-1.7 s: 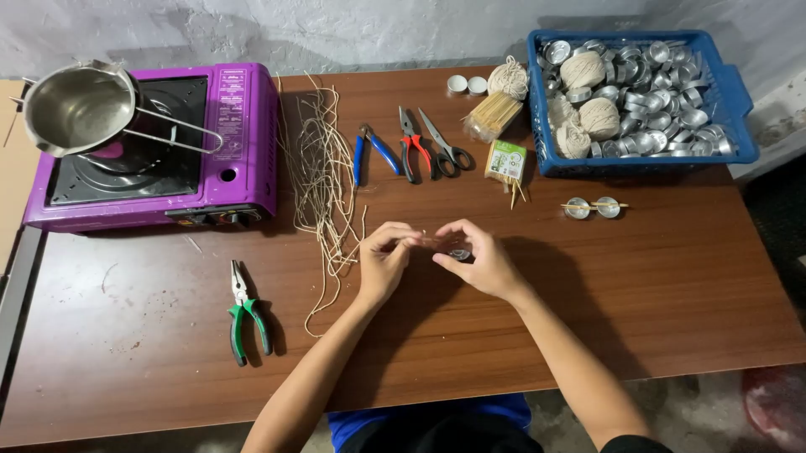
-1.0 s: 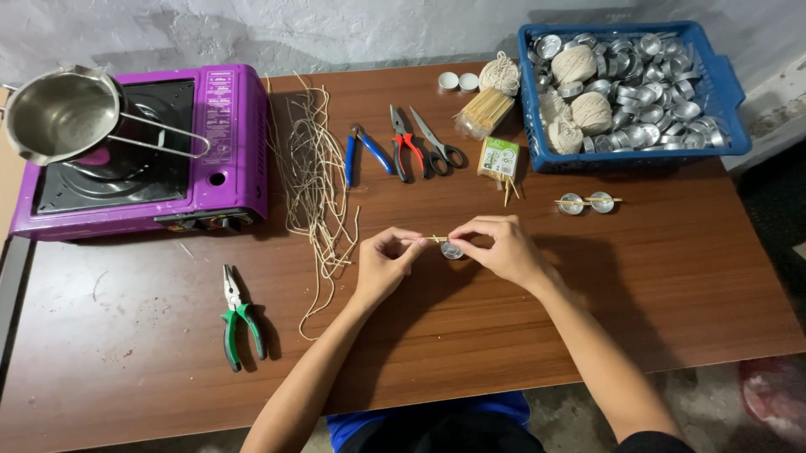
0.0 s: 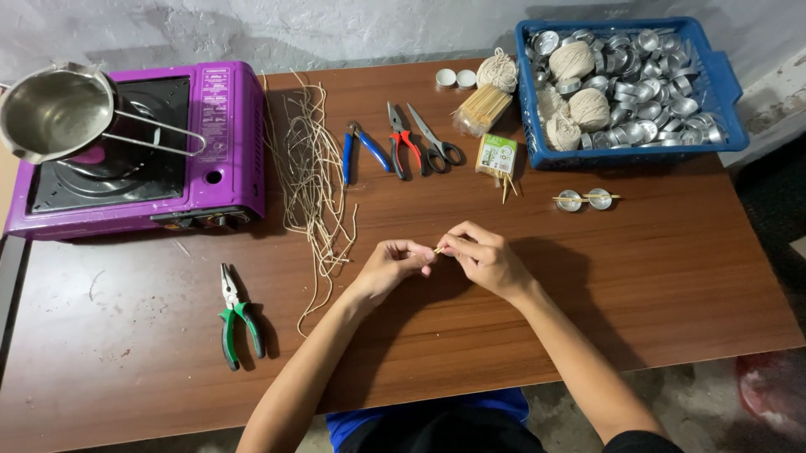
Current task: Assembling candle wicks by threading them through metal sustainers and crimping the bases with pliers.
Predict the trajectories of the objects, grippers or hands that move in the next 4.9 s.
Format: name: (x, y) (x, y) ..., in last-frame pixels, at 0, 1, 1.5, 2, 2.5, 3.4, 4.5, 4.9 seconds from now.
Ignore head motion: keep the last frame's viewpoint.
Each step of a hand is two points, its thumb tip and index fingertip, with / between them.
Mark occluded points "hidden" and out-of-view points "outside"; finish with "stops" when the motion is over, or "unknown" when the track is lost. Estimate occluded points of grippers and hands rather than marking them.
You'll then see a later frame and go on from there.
left hand: (433, 258)/(434, 252) (427, 260)/(419, 269) (436, 253)/(430, 251) (430, 251)/(420, 255) (423, 249)/(419, 254) (430, 248)/(421, 251) (442, 247)/(440, 242) (439, 247)/(440, 242)
right hand: (443, 247)/(438, 240) (445, 244)/(441, 238) (444, 244)/(441, 244) (443, 242)/(439, 245) (439, 246)/(436, 245) (441, 240)/(437, 241) (471, 245)/(468, 245) (468, 245)/(466, 245)

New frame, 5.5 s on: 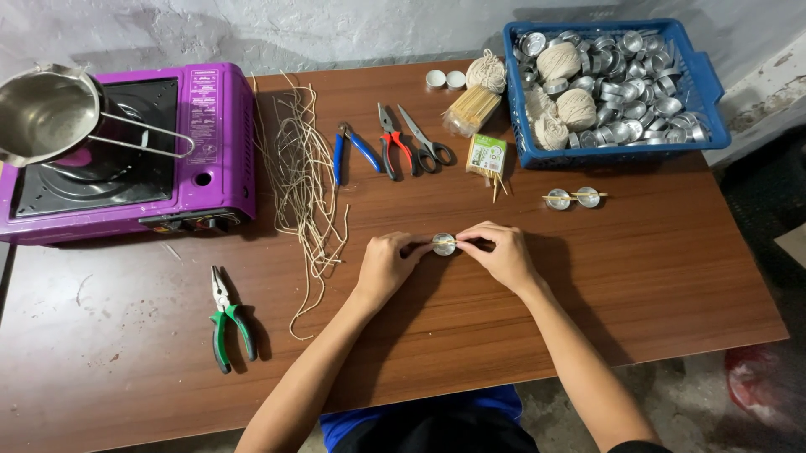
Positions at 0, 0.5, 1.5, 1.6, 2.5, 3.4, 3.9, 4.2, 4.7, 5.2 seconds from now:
aluminium tealight cup: (443, 244) (443, 244) (476, 233) (494, 227) (527, 208) stops
toothpicks clamping a wick: (443, 243) (445, 244) (476, 230) (494, 225) (527, 207) stops
aluminium tealight cup: hidden hidden hidden hidden hidden hidden hidden hidden (624, 135) (454, 236)
left hand: (431, 246)/(426, 240) (429, 248)/(426, 236) (416, 259)/(404, 233) (416, 259)/(406, 233) (418, 259)/(407, 234) (418, 258)/(407, 234) (419, 248)/(413, 238) (419, 247)/(417, 238) (421, 247)/(417, 238) (416, 245)/(411, 236)
right hand: (458, 243)/(457, 240) (463, 245)/(457, 235) (477, 247)/(481, 225) (494, 241)/(499, 218) (525, 226)/(529, 198) (524, 220)/(530, 194) (599, 148)/(603, 145) (610, 131)/(619, 132) (607, 130)/(614, 128) (459, 252)/(454, 211)

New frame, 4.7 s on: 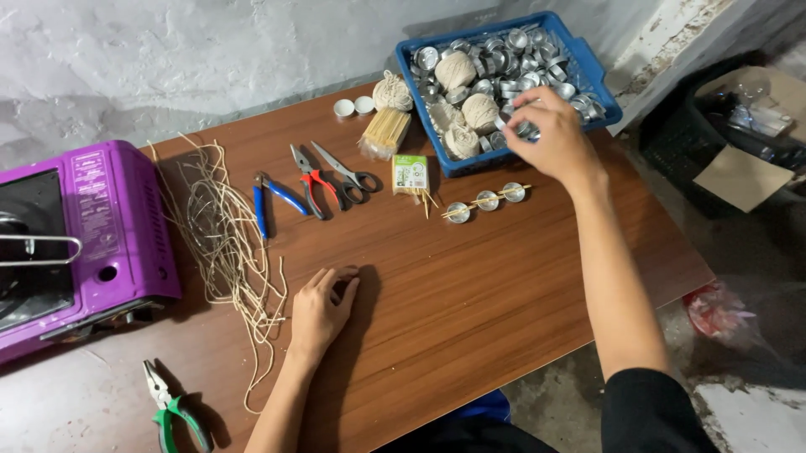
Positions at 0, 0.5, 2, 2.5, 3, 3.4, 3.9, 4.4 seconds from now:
aluminium tealight cup: (524, 130) (392, 262) (364, 288) stops
left hand: (360, 283)/(354, 275) (353, 283)/(346, 276) (241, 317)/(240, 307) (242, 356)/(235, 341) (225, 356)/(220, 353) (300, 319)/(288, 311) (228, 351)/(223, 345) (204, 385)/(184, 370)
right hand: (506, 130)/(511, 127) (397, 280)/(381, 242) (381, 260)/(372, 246) (381, 262)/(371, 249) (380, 263)/(371, 251) (335, 318)/(330, 315) (310, 334)/(301, 326) (342, 299)/(337, 293)

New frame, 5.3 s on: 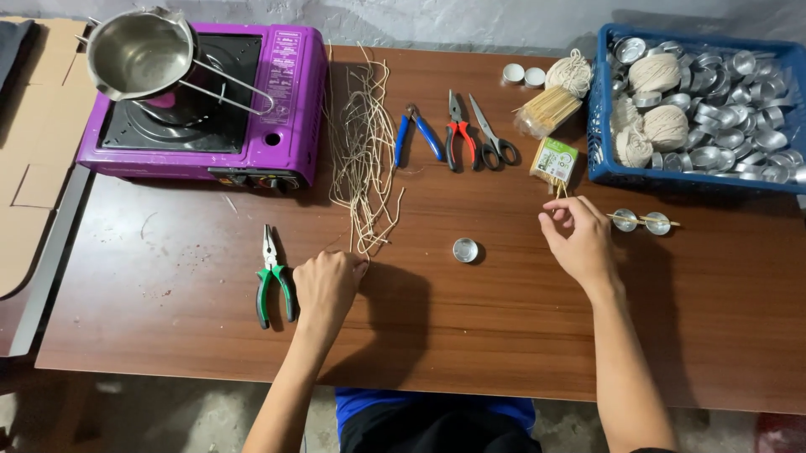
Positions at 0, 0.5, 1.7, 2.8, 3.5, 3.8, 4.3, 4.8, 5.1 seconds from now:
left hand: (361, 268)/(356, 270) (351, 260)/(342, 259) (367, 278)/(353, 282) (367, 274)/(354, 272) (365, 282)/(339, 255) (365, 279)/(335, 255) (365, 276)/(352, 255) (458, 236)/(458, 232) (456, 214)/(458, 214)
right hand: (544, 217)/(547, 210) (546, 218)/(549, 211) (544, 221)/(547, 210) (541, 225)/(543, 213) (417, 288)/(413, 280) (378, 274)/(379, 269) (406, 266)/(416, 262) (462, 242)/(467, 241) (526, 201)/(534, 203)

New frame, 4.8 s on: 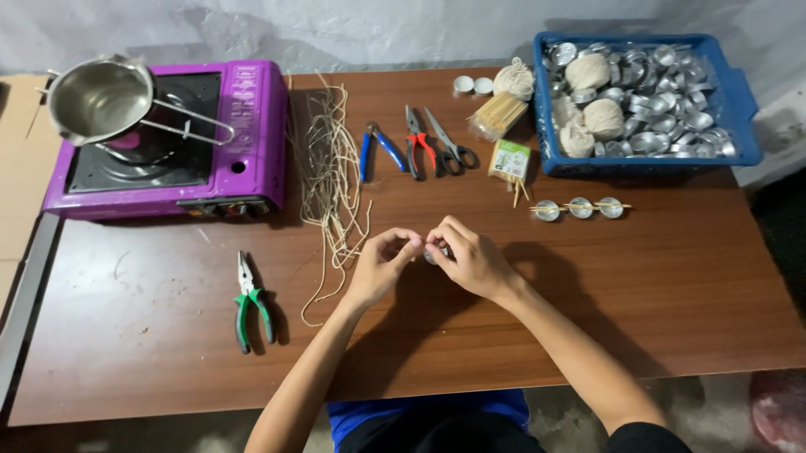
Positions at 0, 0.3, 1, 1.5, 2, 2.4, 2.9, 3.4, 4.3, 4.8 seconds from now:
wooden toothpick: hidden hidden hidden (516, 193) (495, 214) stops
wooden toothpick: hidden hidden hidden (522, 192) (500, 220) (503, 222) (500, 195) (516, 187) (482, 144) (482, 144)
left hand: (424, 242)/(425, 239) (421, 222)/(423, 222) (405, 226)/(409, 227) (407, 229)/(410, 228) stops
right hand: (428, 248)/(432, 246) (485, 203)/(493, 204) (518, 187)/(525, 197) (525, 210)/(528, 223) (508, 236)/(508, 239) (514, 238)/(513, 242) (509, 216)/(504, 204) (517, 193)/(519, 187) (497, 157)/(509, 152) (514, 162)/(509, 152)

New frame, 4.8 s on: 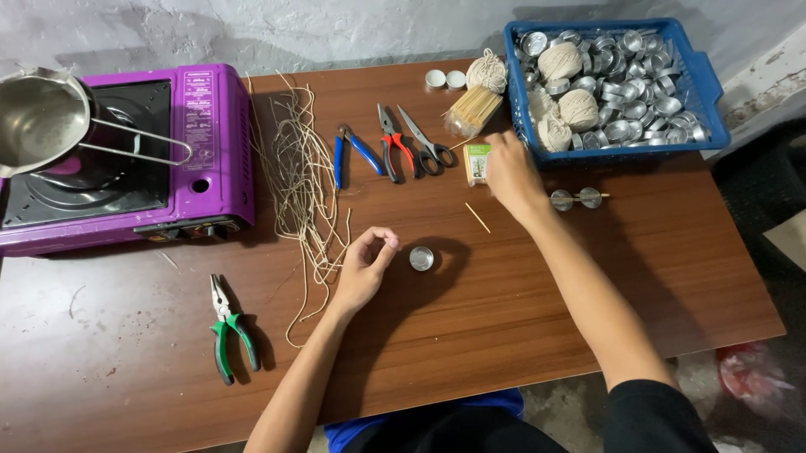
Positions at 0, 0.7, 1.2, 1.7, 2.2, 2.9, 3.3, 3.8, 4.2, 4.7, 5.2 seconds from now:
wooden toothpick: (477, 218) (477, 218) (477, 218) (477, 218) (479, 216) (471, 227) (490, 158) (483, 195) (478, 224) (466, 228) (467, 226)
wooden toothpick: (501, 198) (502, 202) (508, 226) (504, 218) (500, 209) (500, 209) (500, 209) (500, 209) (500, 209) (467, 256) (472, 235)
right hand: (494, 159)/(488, 149) (499, 197)/(509, 193) (503, 219)/(514, 214) (476, 225)/(483, 219) (484, 230)/(490, 224) (482, 238)/(479, 233) (492, 162)/(492, 161) (467, 165)/(468, 165) (497, 223)/(497, 224) (473, 253)/(471, 253) (470, 233)/(477, 236)

